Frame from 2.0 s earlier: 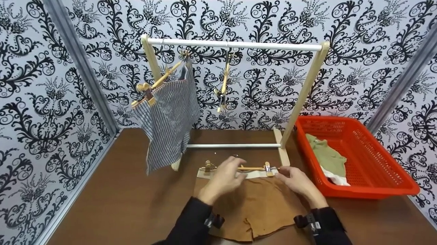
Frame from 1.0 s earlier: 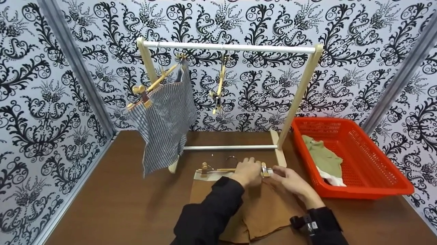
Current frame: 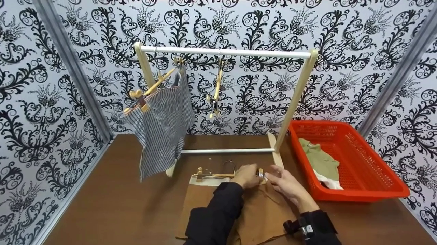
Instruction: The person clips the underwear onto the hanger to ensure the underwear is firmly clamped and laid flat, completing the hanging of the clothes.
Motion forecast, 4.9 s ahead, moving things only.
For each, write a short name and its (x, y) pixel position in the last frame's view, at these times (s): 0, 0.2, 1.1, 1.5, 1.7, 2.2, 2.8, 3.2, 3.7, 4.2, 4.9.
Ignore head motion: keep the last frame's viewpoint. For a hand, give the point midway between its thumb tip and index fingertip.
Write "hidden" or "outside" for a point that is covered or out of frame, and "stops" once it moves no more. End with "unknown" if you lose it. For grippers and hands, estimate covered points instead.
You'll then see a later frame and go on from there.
left hand: (260, 178) (262, 175) (263, 170) (265, 169) (265, 167) (266, 167) (267, 166) (265, 167) (265, 166) (264, 162) (264, 161)

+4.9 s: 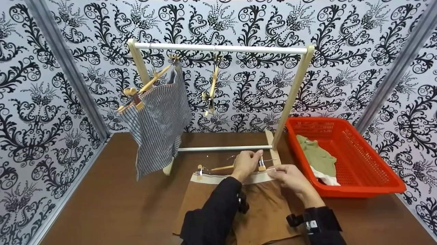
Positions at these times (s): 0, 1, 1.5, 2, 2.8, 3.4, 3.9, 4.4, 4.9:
brown boxer briefs: (251, 207) (250, 205) (248, 204) (247, 205) (240, 207) stops
left hand: (262, 158) (262, 160) (263, 160) (261, 161) (236, 171) (232, 175) (232, 171) (230, 174) (230, 169)
right hand: (268, 174) (271, 168) (272, 169) (278, 169) (260, 179) (259, 186) (258, 191) (259, 191) (271, 170)

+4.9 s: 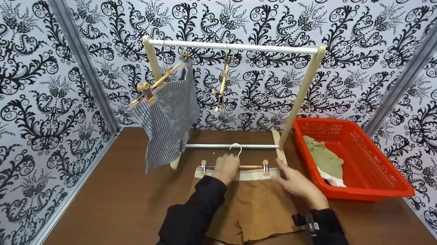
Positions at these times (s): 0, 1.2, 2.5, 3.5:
brown boxer briefs: (247, 203) (265, 176) (290, 133) (294, 130)
wooden clip hanger: (236, 167) (262, 136) (297, 89) (299, 84)
left hand: (236, 166) (252, 136) (294, 90) (297, 83)
right hand: (277, 169) (285, 150) (312, 111) (310, 98)

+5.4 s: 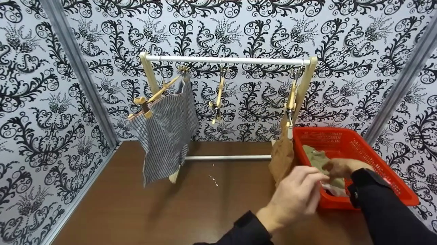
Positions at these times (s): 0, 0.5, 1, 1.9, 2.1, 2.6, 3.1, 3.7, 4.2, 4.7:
green underwear with white waistband: (322, 168) (323, 165) (326, 165) (352, 166) (337, 176) (273, 192) (236, 186) (228, 192) (215, 205) (217, 190)
left hand: (323, 180) (334, 183) (331, 184) (343, 170) (324, 188) (242, 187) (207, 179) (188, 169) (180, 168) (173, 167)

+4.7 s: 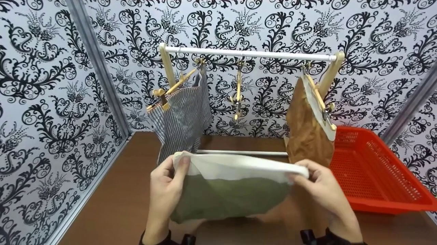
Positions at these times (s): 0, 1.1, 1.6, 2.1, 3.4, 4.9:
green underwear with white waistband: (234, 186) (244, 204) (239, 205) (238, 205) (240, 207) (242, 207)
left hand: (191, 160) (203, 175) (202, 177) (201, 177) (215, 184) (227, 207)
right hand: (292, 176) (295, 174) (284, 178) (279, 180) (265, 185) (260, 211)

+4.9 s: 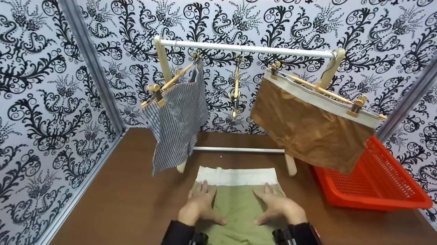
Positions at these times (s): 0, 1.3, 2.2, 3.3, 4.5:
left hand: (223, 205) (225, 203) (217, 146) (235, 89) (242, 76)
right hand: (257, 208) (257, 205) (249, 137) (244, 105) (249, 107)

